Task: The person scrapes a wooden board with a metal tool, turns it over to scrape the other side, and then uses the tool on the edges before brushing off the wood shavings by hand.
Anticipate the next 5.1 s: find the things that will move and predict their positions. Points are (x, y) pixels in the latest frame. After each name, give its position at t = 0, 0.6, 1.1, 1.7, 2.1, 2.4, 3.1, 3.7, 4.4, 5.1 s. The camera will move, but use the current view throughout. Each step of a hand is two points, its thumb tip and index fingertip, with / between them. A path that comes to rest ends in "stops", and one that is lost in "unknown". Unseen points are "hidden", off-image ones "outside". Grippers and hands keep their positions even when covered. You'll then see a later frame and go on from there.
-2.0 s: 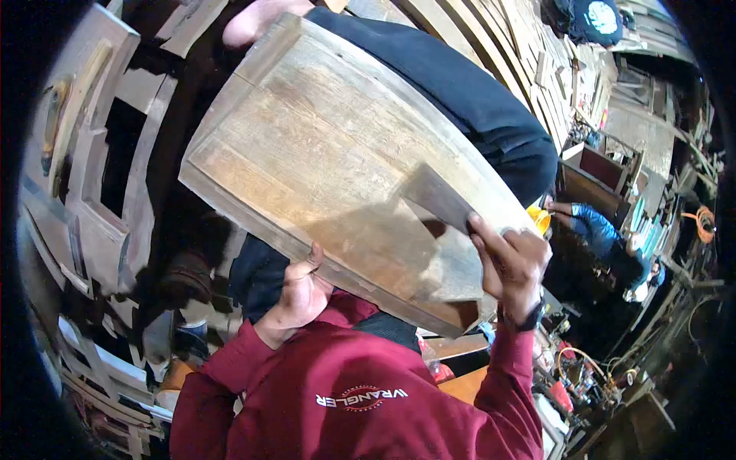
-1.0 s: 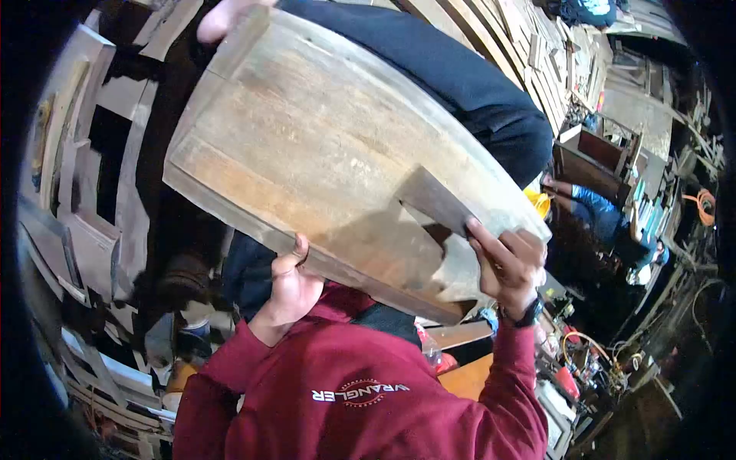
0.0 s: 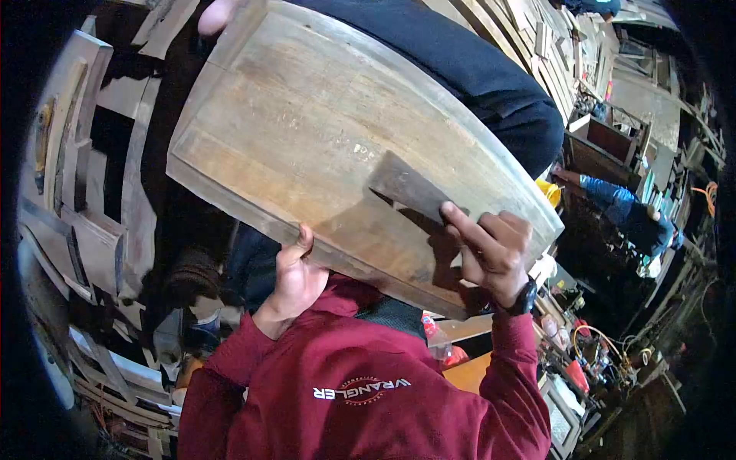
metal scraper: (414, 191) (384, 170) (405, 177) (430, 148) (396, 118) (398, 107) (492, 172) (394, 214) (410, 223) (382, 202)
left hand: (297, 222)/(329, 214) (295, 219)/(323, 206) (300, 223)/(328, 209) (300, 223)/(330, 212) (300, 223)/(326, 210) (297, 225)/(327, 212) (295, 220)/(325, 208) (325, 243)/(333, 232) (317, 236)/(329, 225) (323, 246)/(330, 236)
right hand: (458, 233)/(446, 206) (429, 217)/(416, 184) (448, 221)/(438, 195) (474, 191)/(468, 166) (455, 163)/(437, 133) (456, 151)/(443, 125) (529, 210)/(531, 188) (438, 264)/(420, 234) (444, 267)/(433, 242) (425, 254)/(407, 224)

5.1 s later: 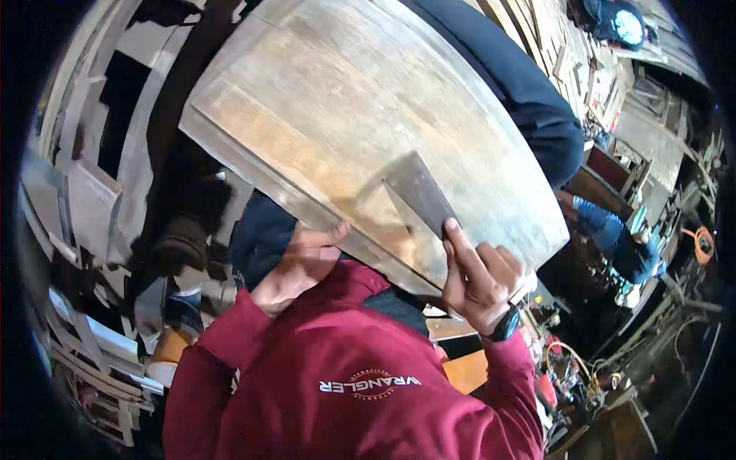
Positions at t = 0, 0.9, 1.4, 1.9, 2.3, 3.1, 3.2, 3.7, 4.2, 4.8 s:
wooden board: (370, 138) (365, 147) (366, 145) (373, 149) (369, 150) (364, 154) (364, 152) (369, 151) (368, 148) (362, 145)
metal scraper: (423, 195) (416, 216) (385, 197) (402, 227) (387, 218) (346, 208) (362, 219) (356, 182) (404, 211) (380, 173)
left hand: (348, 231)/(352, 222) (345, 225)/(353, 198) (346, 228)/(354, 198) (344, 227)/(351, 198) (346, 227)/(356, 201) (355, 244)/(360, 224) (352, 244)/(358, 226) (349, 237)/(356, 215) (346, 236)/(352, 199) (349, 239)/(354, 202)
right hand: (455, 252)/(449, 221) (446, 264)/(440, 238) (419, 254)/(412, 223) (435, 285)/(424, 254) (419, 274)/(407, 241) (388, 265)/(371, 231) (396, 277)/(381, 242) (401, 245)/(385, 208) (432, 262)/(429, 237) (417, 231)/(407, 195)

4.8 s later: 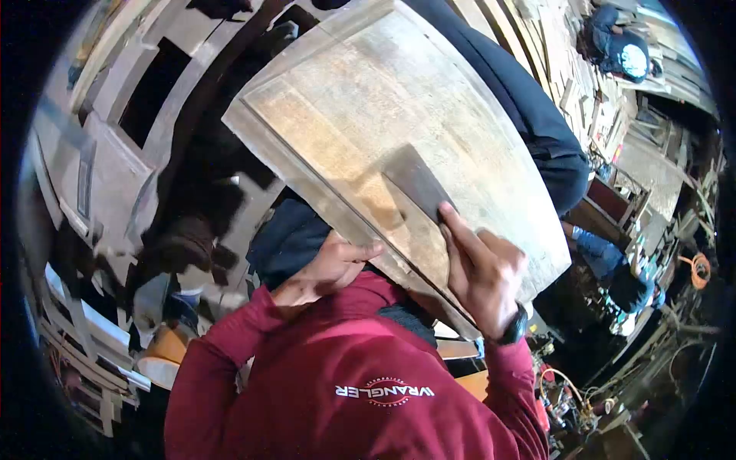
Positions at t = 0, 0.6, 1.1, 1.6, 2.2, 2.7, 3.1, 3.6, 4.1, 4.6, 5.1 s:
wooden board: (397, 161) (400, 160) (400, 161) (405, 154) (397, 147) (398, 149) (404, 149) (407, 188) (418, 196) (414, 189) (423, 191)
metal scraper: (421, 185) (421, 200) (483, 185) (459, 138) (498, 134) (497, 138) (555, 172) (552, 222) (518, 239) (520, 228) (527, 232)
left hand: (379, 246)/(384, 213) (381, 248)/(385, 218) (386, 245)/(388, 215) (386, 242)/(389, 217) (385, 239)/(389, 224) (381, 249)/(386, 235) (381, 227)/(393, 212) (381, 231)/(397, 221) (384, 229)/(399, 214) (306, 356)/(324, 318) (317, 325)/(328, 292)
right hand: (448, 239)/(444, 205) (455, 251)/(450, 223) (509, 226)/(508, 205) (490, 191)/(487, 159) (526, 181)/(526, 155) (529, 180)/(532, 158) (566, 212)/(571, 201) (556, 265)/(563, 252) (527, 276)/(532, 261) (527, 263)/(532, 250) (532, 267)/(537, 252)

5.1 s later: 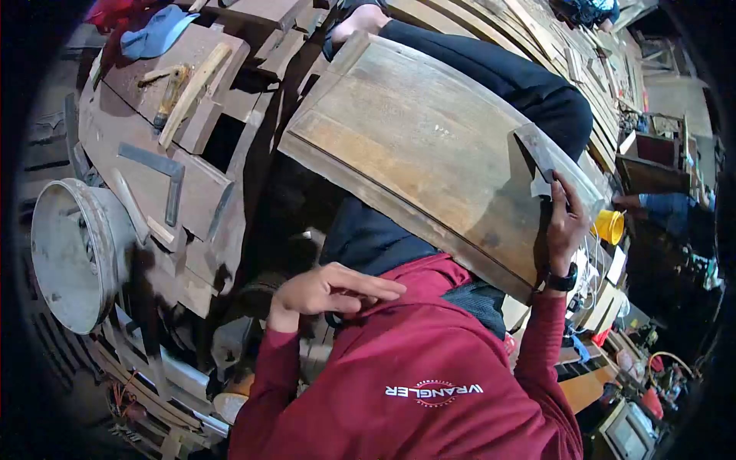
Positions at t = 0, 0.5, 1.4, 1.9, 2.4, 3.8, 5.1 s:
wooden board: (437, 155) (449, 162) (447, 162) (464, 162) (471, 192) (442, 182) (431, 177)
metal scraper: (538, 154) (541, 155) (540, 154) (540, 163) (500, 217) (419, 221) (383, 205)
left hand: (364, 267)/(374, 244) (330, 209)/(321, 189) (266, 164)/(274, 170) (310, 76)/(302, 105) (333, 109)/(322, 142) (317, 132)/(339, 136) (315, 133)/(337, 136)
right hand: (559, 183)/(559, 170) (561, 183)/(560, 172) (557, 186)/(557, 172) (559, 194)/(559, 181) (524, 248)/(522, 234) (446, 253)/(437, 232) (412, 237)/(400, 215)

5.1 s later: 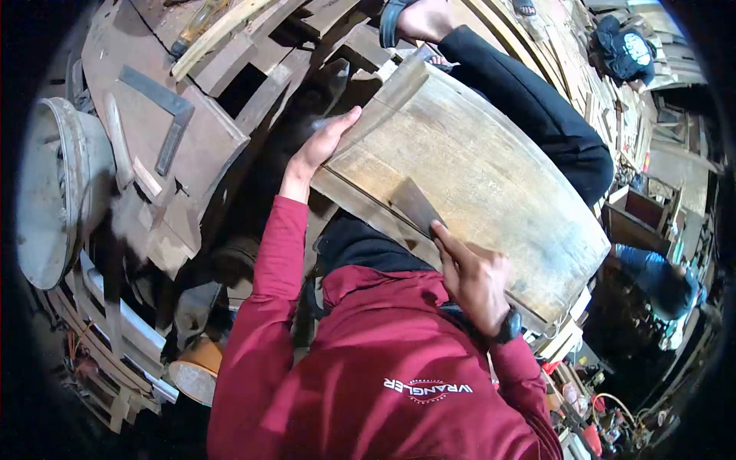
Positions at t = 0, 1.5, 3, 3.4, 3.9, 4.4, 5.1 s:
wooden board: (462, 190) (462, 184) (472, 189) (480, 193) (480, 202) (480, 197) (489, 203)
metal scraper: (419, 208) (393, 198) (406, 179) (453, 203) (439, 178) (433, 174) (419, 165)
left hand: (356, 109)/(375, 118) (320, 93)/(365, 107) (339, 97)/(363, 107) (362, 103)/(377, 114) (365, 106)/(375, 115) (368, 105)/(381, 113) (371, 109)/(384, 123)
right hand: (440, 248)/(434, 223) (415, 236)/(406, 213) (428, 221)/(422, 194) (469, 241)/(465, 216) (458, 218)/(455, 193) (448, 214)/(445, 191) (433, 203)/(430, 175)

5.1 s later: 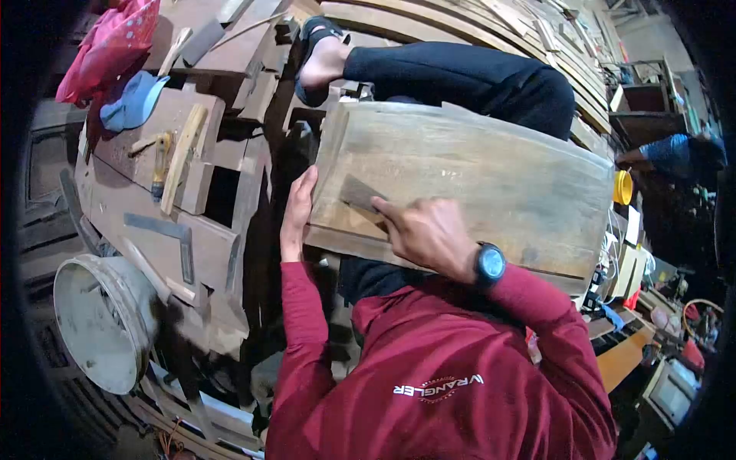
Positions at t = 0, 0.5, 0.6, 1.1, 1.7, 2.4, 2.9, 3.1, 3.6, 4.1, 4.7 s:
wooden board: (460, 190) (459, 192) (460, 190) (462, 192) (464, 197) (453, 193) (456, 197) (449, 198) (443, 187) (412, 172) (433, 173)
metal scraper: (363, 195) (393, 199) (394, 195) (419, 182) (400, 174) (420, 155) (414, 139) (432, 148) (395, 132) (439, 124) (419, 136)
left hand: (314, 167)/(335, 170) (310, 169)/(331, 170) (311, 168)/(329, 168) (310, 168)/(329, 167) (311, 168)/(327, 167) (310, 169)/(327, 170) (310, 179)/(327, 182) (301, 184)/(316, 188) (303, 174)/(317, 178) (369, 153)/(351, 133) (311, 140)/(311, 153)
right hand: (389, 221)/(379, 199) (420, 222)/(411, 203) (420, 219)/(412, 203) (451, 204)/(442, 189) (432, 199)/(422, 178) (450, 173)/(441, 163) (447, 160)/(438, 146) (460, 166)/(451, 154) (434, 155)/(422, 143) (473, 131)/(465, 122) (463, 153)/(447, 139)

